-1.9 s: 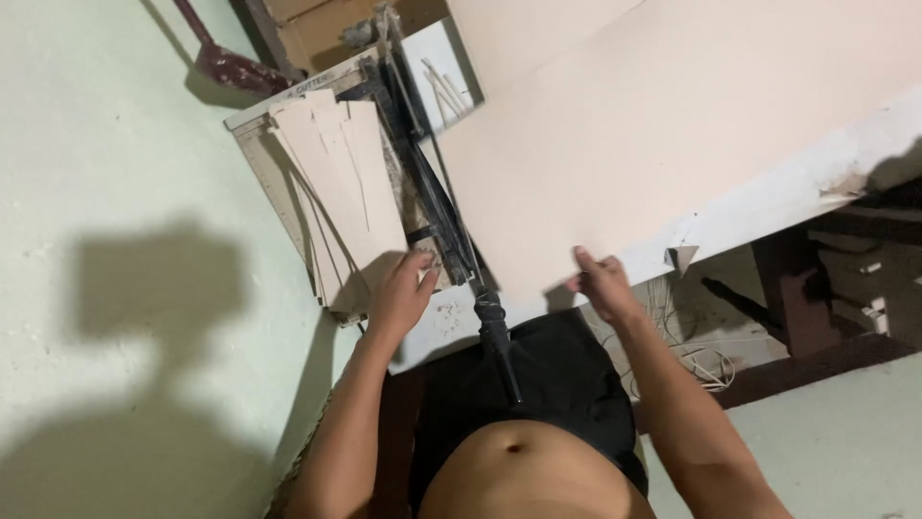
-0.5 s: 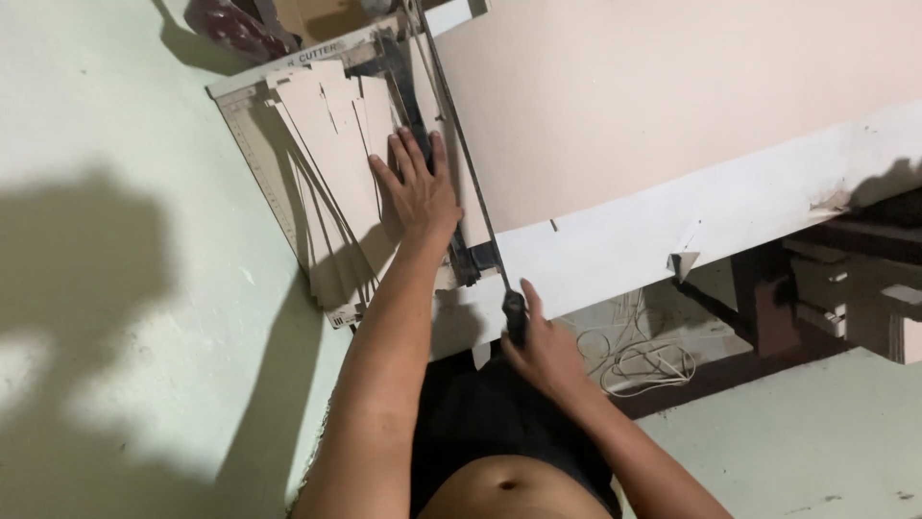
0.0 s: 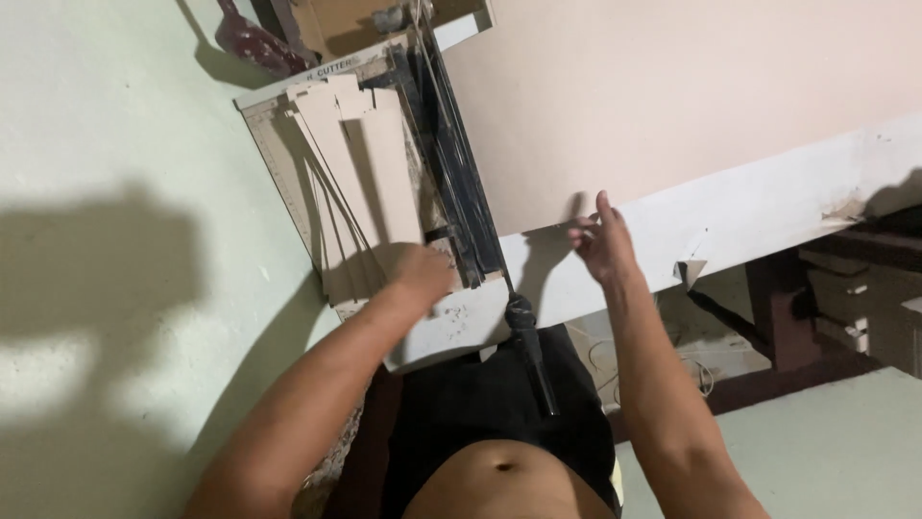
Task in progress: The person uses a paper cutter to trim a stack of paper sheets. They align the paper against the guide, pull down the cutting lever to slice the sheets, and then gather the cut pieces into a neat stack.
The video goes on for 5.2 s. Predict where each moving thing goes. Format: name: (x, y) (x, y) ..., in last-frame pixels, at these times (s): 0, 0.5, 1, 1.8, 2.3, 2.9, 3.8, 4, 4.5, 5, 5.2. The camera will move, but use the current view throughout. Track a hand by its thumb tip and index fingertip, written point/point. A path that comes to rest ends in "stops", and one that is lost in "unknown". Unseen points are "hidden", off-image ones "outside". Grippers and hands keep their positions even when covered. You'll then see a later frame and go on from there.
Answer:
large beige paper sheet: (691, 104) (668, 115) (676, 108) (675, 102) (679, 99) (682, 128) (679, 116) (674, 116) (691, 101) (700, 124) (704, 145)
beige paper strip: (392, 176) (392, 139) (392, 139) hidden hidden hidden hidden hidden hidden hidden hidden
beige paper strip: hidden hidden hidden hidden hidden hidden hidden (447, 151) (425, 171) (379, 154) (377, 154)
beige paper strip: hidden hidden hidden hidden (297, 207) (312, 219) stops
left hand: (438, 283)/(432, 288) (474, 219)/(445, 157) (467, 221)/(443, 150) (453, 286)/(455, 281) (397, 257)/(397, 258) (414, 251)/(413, 220) (475, 241)/(451, 169) (473, 239)/(452, 169) (430, 253)/(428, 258) (451, 215)/(449, 189) (451, 215)/(445, 184)
right hand: (605, 190)/(609, 208) (562, 224)/(557, 236) (502, 350)/(519, 289) (505, 248)/(501, 223) (565, 222)/(575, 228) (560, 241)/(556, 249) (509, 346)/(523, 289) (513, 334)/(524, 282) (585, 196)/(594, 211) (594, 242)/(592, 251) (605, 261)/(611, 274)

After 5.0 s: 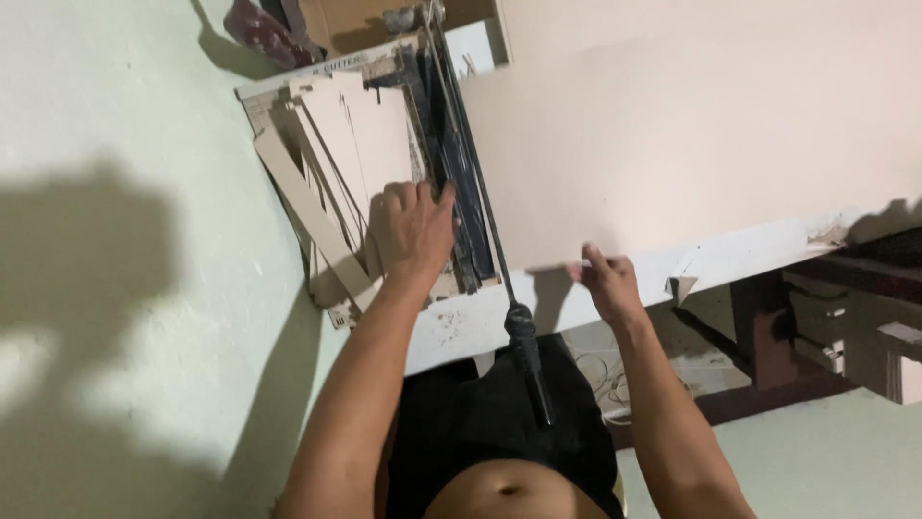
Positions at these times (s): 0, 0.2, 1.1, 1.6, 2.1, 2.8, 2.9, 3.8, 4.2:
large beige paper sheet: (699, 144) (701, 165) (675, 118) (693, 115) (693, 115) (677, 125) (678, 124) (698, 112) (683, 148)
black-handled cutter lever: (519, 320) (519, 320) (519, 320) (506, 292) (519, 318) stops
beige paper strip: hidden hidden hidden (451, 139) (439, 165) (389, 157) (389, 157) (389, 157) hidden
beige paper strip: hidden hidden hidden hidden hidden hidden hidden (440, 155) (393, 164)
left hand: (452, 221)/(451, 195) (452, 221)/(447, 190) (465, 237)/(447, 167) (469, 236)/(450, 164) (470, 274)/(462, 282) (469, 238)/(448, 170) (465, 236)/(444, 169) (468, 262)/(462, 269) (438, 244)/(446, 217)
right hand: (590, 254)/(588, 263) (600, 274)/(605, 287) (544, 235)/(544, 262) (504, 328)/(514, 286) (581, 221)/(595, 234) (544, 232)/(540, 257) (540, 241)/(539, 265) (574, 234)/(590, 235) (579, 254)/(576, 271)

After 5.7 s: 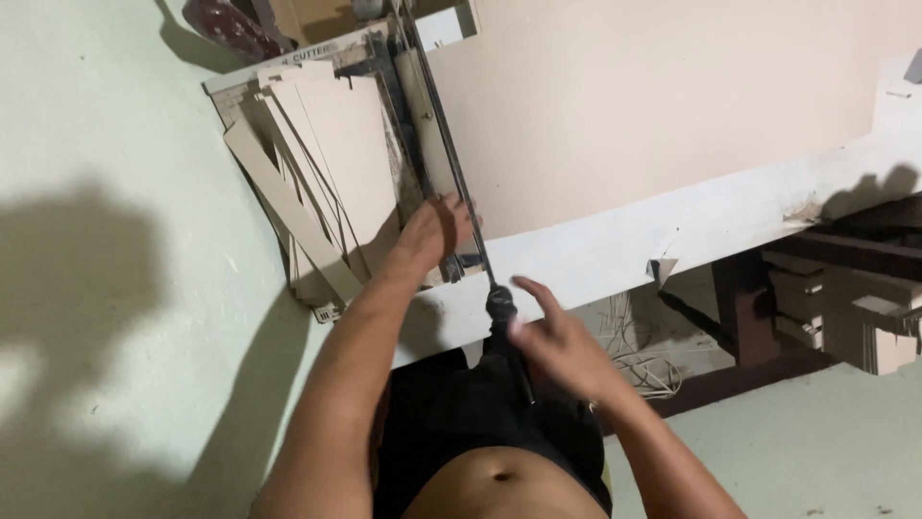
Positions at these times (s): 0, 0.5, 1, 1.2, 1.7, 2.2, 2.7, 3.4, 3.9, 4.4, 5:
large beige paper sheet: (663, 104) (662, 64) (674, 116) (672, 129) (646, 124) (630, 94) (648, 99) (662, 115) (621, 107) (638, 112) (638, 112)
beige paper strip: (428, 137) (366, 144) (364, 137) (364, 137) (364, 137) (364, 137) (364, 137) hidden hidden hidden hidden
beige paper strip: hidden hidden hidden hidden hidden hidden (430, 130) (368, 156) (365, 144) stops
left hand: (449, 208)/(451, 194) (411, 246)/(416, 232) (427, 234)/(432, 220) (425, 228)/(431, 213) (436, 211)/(432, 188) (448, 223)/(424, 145) (449, 222)/(426, 145) (394, 253)/(400, 253) (452, 225)/(427, 153) (452, 227)/(427, 148) (441, 259)/(442, 259)
right hand: (511, 322)/(524, 275) (584, 188)/(573, 197) (607, 216)/(616, 231) (601, 232)/(611, 236) (586, 232)/(597, 233) (553, 205)/(547, 229) (488, 319)/(498, 269) (589, 212)/(592, 220) (543, 215)/(535, 236) (491, 323)/(503, 270) (570, 211)/(577, 219)

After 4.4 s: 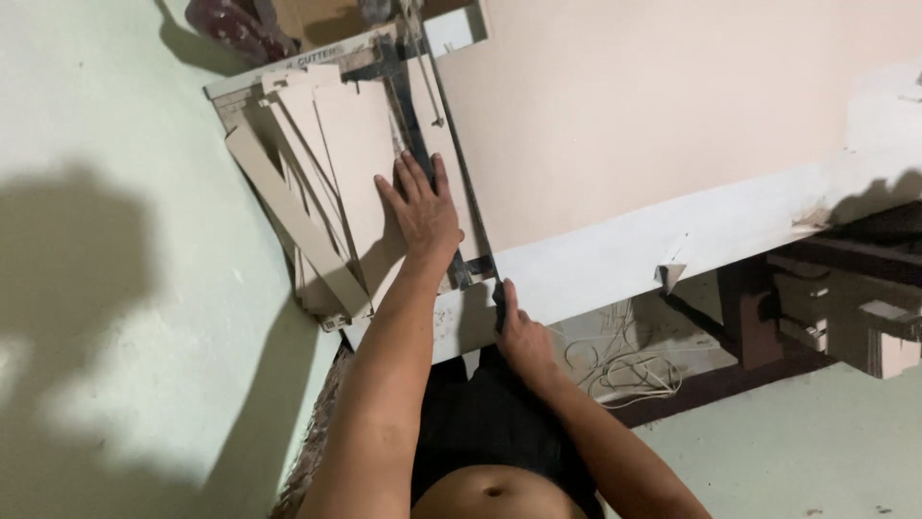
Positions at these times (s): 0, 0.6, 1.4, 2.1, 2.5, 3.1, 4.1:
large beige paper sheet: (648, 118) (648, 118) (631, 119) (643, 117) (643, 117) (615, 116) (633, 113)
black-handled cutter lever: (501, 296) (516, 306) (516, 306) (515, 306) (523, 306) stops
beige paper strip: (439, 141) (432, 156) (375, 147) (375, 147) (375, 147) hidden hidden
beige paper strip: hidden hidden hidden (442, 134) (408, 160) (378, 143) (378, 143)
left hand: (462, 231)/(438, 152) (451, 265)/(451, 263) (467, 228)/(437, 152) (469, 219)/(449, 152) (444, 267)/(443, 274) (471, 219)/(442, 153) (458, 224)/(485, 201)
right hand: (502, 329)/(514, 276) (584, 217)/(589, 223) (558, 220)/(551, 241) (503, 339)/(529, 280) (578, 224)/(577, 229) (558, 217)/(553, 235) (544, 296)/(543, 267)

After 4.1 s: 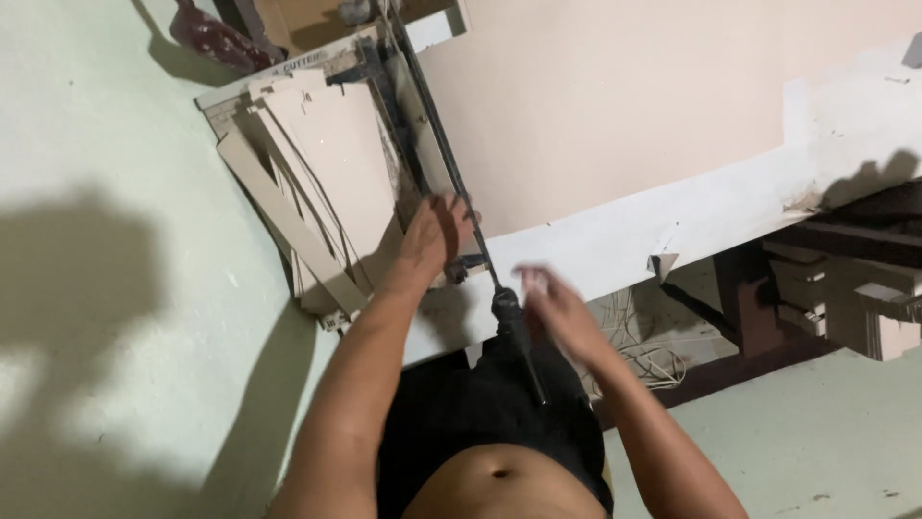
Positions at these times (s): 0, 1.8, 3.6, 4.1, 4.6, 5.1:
large beige paper sheet: (608, 112) (608, 112) (608, 112) (722, 119) (693, 100) (614, 103)
beige paper strip: (425, 144) (369, 157) hidden hidden hidden hidden
beige paper strip: hidden (430, 147) (373, 160) hidden hidden hidden
beige paper strip: hidden hidden (435, 153) (369, 163) stops
left hand: (444, 227)/(470, 205) (439, 214)/(452, 209) (466, 255)/(469, 234) (431, 233)/(421, 210) (436, 288)/(429, 271) (439, 313)/(436, 293)
right hand: (527, 295)/(527, 267) (532, 284)/(540, 263) (537, 276)/(539, 254) (873, 206)/(869, 227) outside (609, 179)/(601, 204)

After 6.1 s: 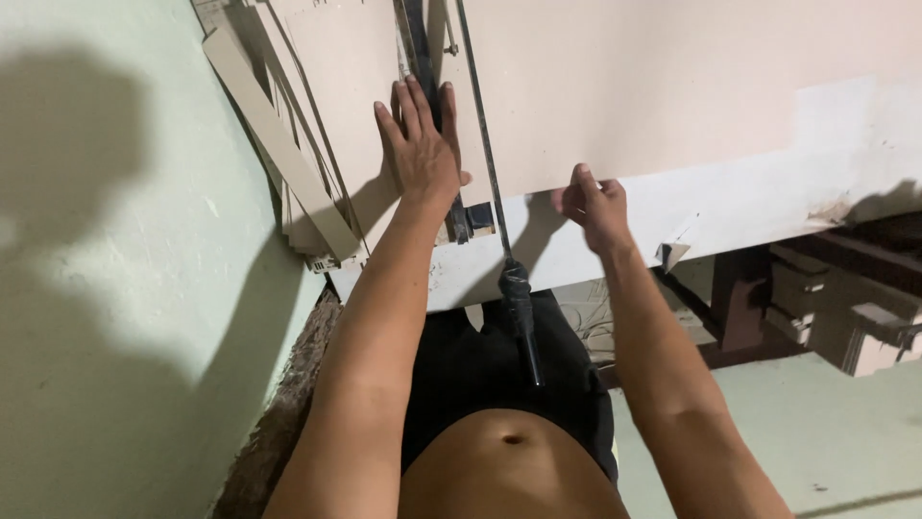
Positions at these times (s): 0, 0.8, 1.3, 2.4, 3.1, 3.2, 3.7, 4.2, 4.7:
large beige paper sheet: (619, 75) (625, 68) (624, 69) (597, 78) (617, 74) (617, 74) (591, 105) (596, 103) (597, 76)
beige paper strip: hidden (457, 78) (374, 94) (378, 86) (378, 86) (378, 86) hidden hidden hidden
beige paper strip: hidden hidden hidden hidden (452, 95) (439, 105) (440, 150) (389, 102) (357, 117)
left hand: (469, 182)/(444, 81) (488, 148)/(493, 114) (424, 229)/(419, 218) (463, 190)/(445, 99) (481, 168)/(489, 165) (456, 229)/(452, 231) (439, 174)/(431, 131) (417, 158)/(408, 98) (469, 166)/(449, 91)
right hand: (579, 165)/(575, 192) (518, 342)/(551, 263) (603, 180)/(608, 191) (522, 287)/(541, 239) (543, 254)/(554, 228) (591, 179)/(603, 190) (574, 206)/(578, 221) (574, 204)/(570, 219) (558, 173)/(546, 193)

